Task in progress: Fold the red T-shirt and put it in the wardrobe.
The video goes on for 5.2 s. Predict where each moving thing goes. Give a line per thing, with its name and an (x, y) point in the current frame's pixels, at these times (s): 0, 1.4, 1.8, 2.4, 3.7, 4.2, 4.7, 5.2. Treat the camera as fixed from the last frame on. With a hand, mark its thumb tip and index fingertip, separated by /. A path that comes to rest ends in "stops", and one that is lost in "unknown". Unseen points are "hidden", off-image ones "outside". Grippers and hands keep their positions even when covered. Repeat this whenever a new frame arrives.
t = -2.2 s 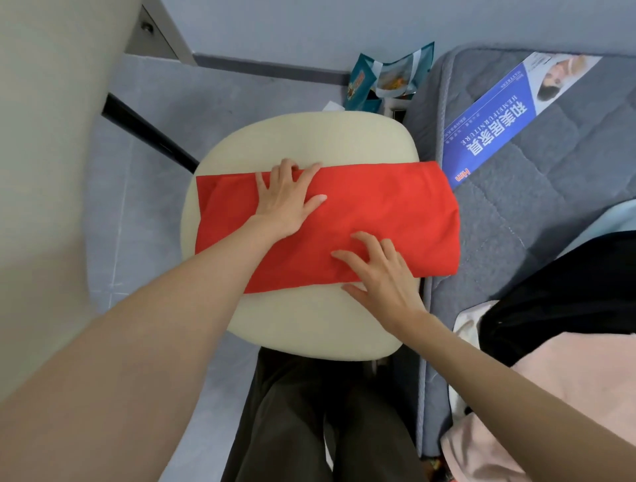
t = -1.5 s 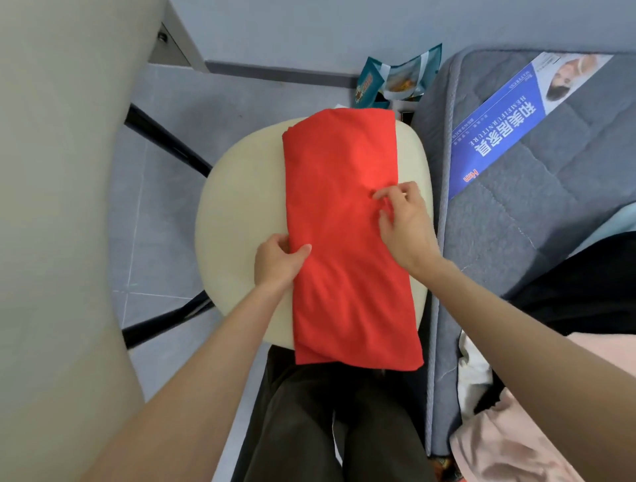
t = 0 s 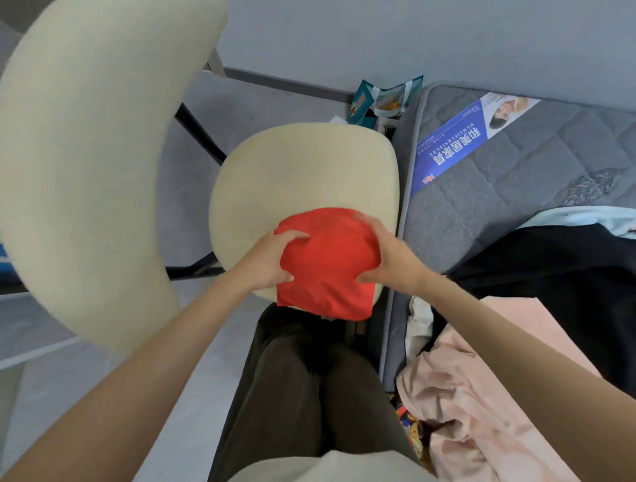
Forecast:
red T-shirt: (327, 263) (321, 237) (317, 231) (315, 232) outside outside hidden hidden
left hand: (295, 277)/(308, 234) (297, 223)/(285, 230) (286, 215)/(272, 195) (293, 207)/(264, 192) outside/(69, 476) unknown
right hand: (358, 279)/(353, 220) (338, 222)/(361, 219) (342, 229)/(353, 201) (330, 223)/(358, 205) outside/(178, 447) unknown

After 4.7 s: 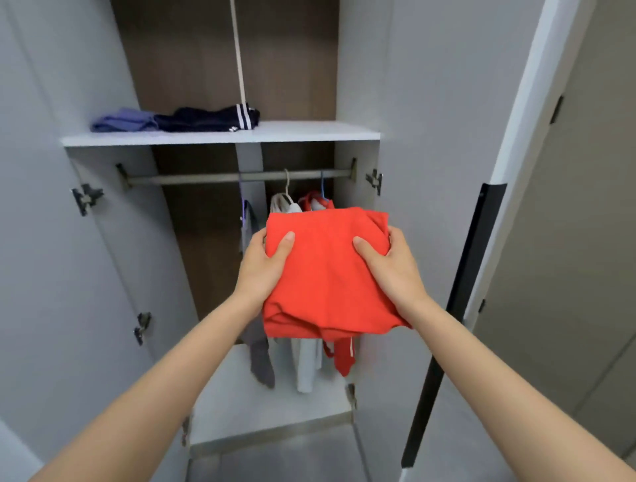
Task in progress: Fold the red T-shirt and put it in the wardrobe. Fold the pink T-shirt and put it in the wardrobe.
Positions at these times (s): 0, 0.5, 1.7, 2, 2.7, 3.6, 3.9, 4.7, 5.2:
red T-shirt: (328, 272) (281, 128) (287, 125) (286, 129) (286, 123) (270, 109) (270, 109) hidden hidden
left hand: (292, 232)/(280, 226) (239, 77)/(229, 83) (262, 103)/(253, 90) (281, 111)/(277, 111) (275, 104)/(271, 104) (278, 122)/(282, 113) (298, 182)/(307, 169) outside unknown
right hand: (355, 236)/(372, 224) (303, 82)/(321, 73) (301, 105)/(311, 96) (285, 108)/(286, 105) (293, 101)/(291, 96) (307, 129)/(303, 122) (328, 189)/(325, 182) outside unknown

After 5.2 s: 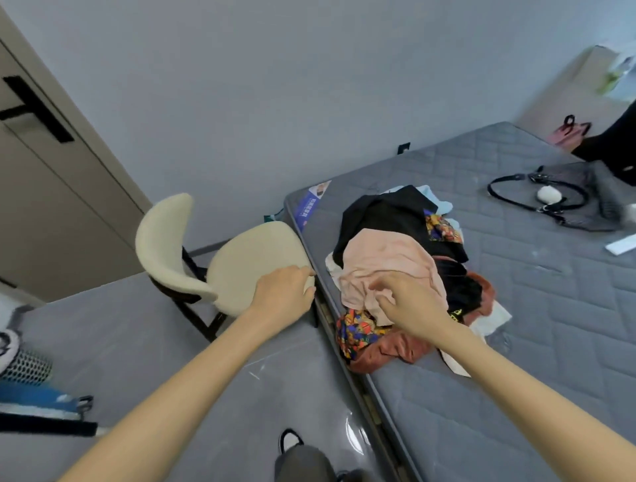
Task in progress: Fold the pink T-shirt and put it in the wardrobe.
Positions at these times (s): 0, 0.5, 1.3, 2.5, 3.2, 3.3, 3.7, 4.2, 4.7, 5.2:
pink T-shirt with cartoon print: (388, 266) (389, 263) (392, 276) (386, 269) (366, 244) (357, 245) (338, 256) (315, 252) (244, 270) (226, 259)
left hand: (314, 280)/(314, 263) (357, 258)/(360, 250) (372, 265)/(371, 268) (371, 247)/(376, 243) (349, 219)/(359, 204) (327, 219)/(337, 210) (327, 214)/(336, 213) (274, 223)/(285, 228) (183, 222)/(196, 222) (143, 203)/(159, 198)
right hand: (380, 294)/(370, 284) (409, 283)/(410, 275) (410, 275)/(412, 279) (415, 257)/(419, 256) (380, 230)/(376, 234) (374, 218)/(369, 224) (350, 226)/(346, 217) (303, 186)/(298, 191) (257, 194)/(252, 200) (246, 222)/(245, 205)

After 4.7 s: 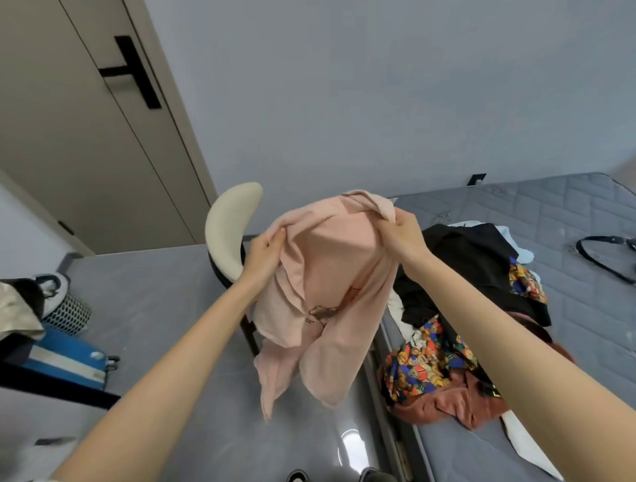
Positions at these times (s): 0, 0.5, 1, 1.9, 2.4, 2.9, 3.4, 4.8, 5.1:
pink T-shirt with cartoon print: (323, 288) (298, 272) (287, 284) (353, 237) (364, 260) (370, 244) (391, 260) (362, 261) (355, 266)
left hand: (285, 228)/(297, 231) (254, 201)/(271, 199) (228, 182)/(244, 176) (334, 252)/(314, 267) (362, 178)/(369, 188) (329, 160)/(340, 161) (381, 205)/(383, 196) (360, 181)/(362, 184) (362, 157)/(361, 160)
right hand: (376, 216)/(365, 220) (352, 244)/(353, 223) (376, 254)/(378, 267) (385, 140)/(370, 135) (406, 250)/(386, 230) (420, 185)/(419, 198) (385, 173)/(381, 181) (383, 199)/(389, 186) (370, 283)/(374, 251)

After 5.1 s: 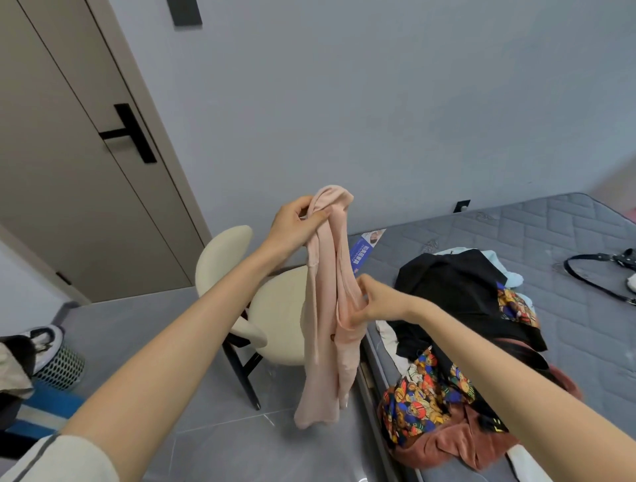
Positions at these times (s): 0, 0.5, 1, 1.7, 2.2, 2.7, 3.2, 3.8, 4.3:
pink T-shirt with cartoon print: (330, 308) (320, 289) (336, 296) (347, 339) (319, 277) (308, 269) (312, 286) (320, 293) (329, 295)
left hand: (326, 208)/(327, 210) (261, 194)/(263, 202) (246, 232)/(247, 247) (273, 277)/(266, 289) (263, 237)/(262, 246) (264, 238)/(265, 246) (276, 261)/(276, 259) (328, 274)/(329, 270) (345, 275)/(347, 271)
right hand: (347, 323)/(351, 290) (377, 251)/(375, 255) (390, 229)/(396, 230) (400, 269)/(403, 273) (359, 224)/(353, 230) (346, 227)/(339, 231) (341, 246)/(339, 244) (357, 261)/(360, 265) (383, 264)/(401, 270)

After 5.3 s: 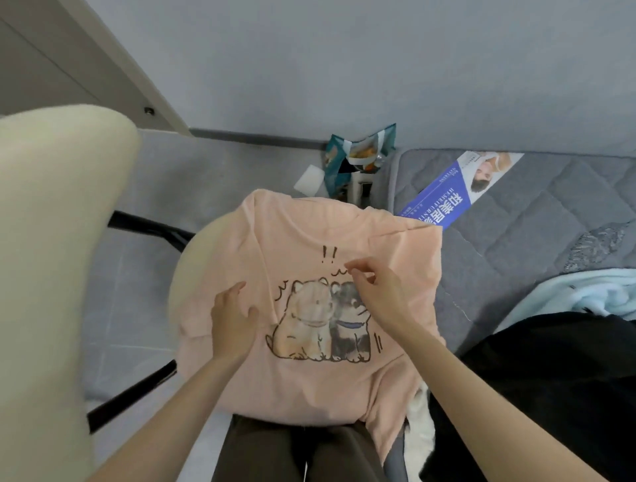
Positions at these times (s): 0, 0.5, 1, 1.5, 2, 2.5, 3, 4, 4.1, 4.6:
pink T-shirt with cartoon print: (313, 318) (305, 318) (290, 320) (296, 313) (305, 311) (314, 307) (315, 306) (306, 367) stops
left hand: (252, 307)/(242, 283) (196, 317)/(167, 320) (184, 318)/(193, 319) (212, 302)/(220, 312) (220, 316)/(206, 316) (252, 228)/(260, 192) (255, 230)/(257, 205) (227, 374)/(230, 360) (236, 384)/(234, 361) (239, 394)/(247, 383)
right hand: (355, 268)/(345, 264) (246, 251)/(255, 243) (235, 220)/(236, 215) (240, 259)/(252, 256) (295, 232)/(292, 223) (391, 242)/(387, 208) (381, 228)/(382, 225) (382, 371)/(385, 340) (374, 373)/(383, 349) (360, 415)/(352, 393)

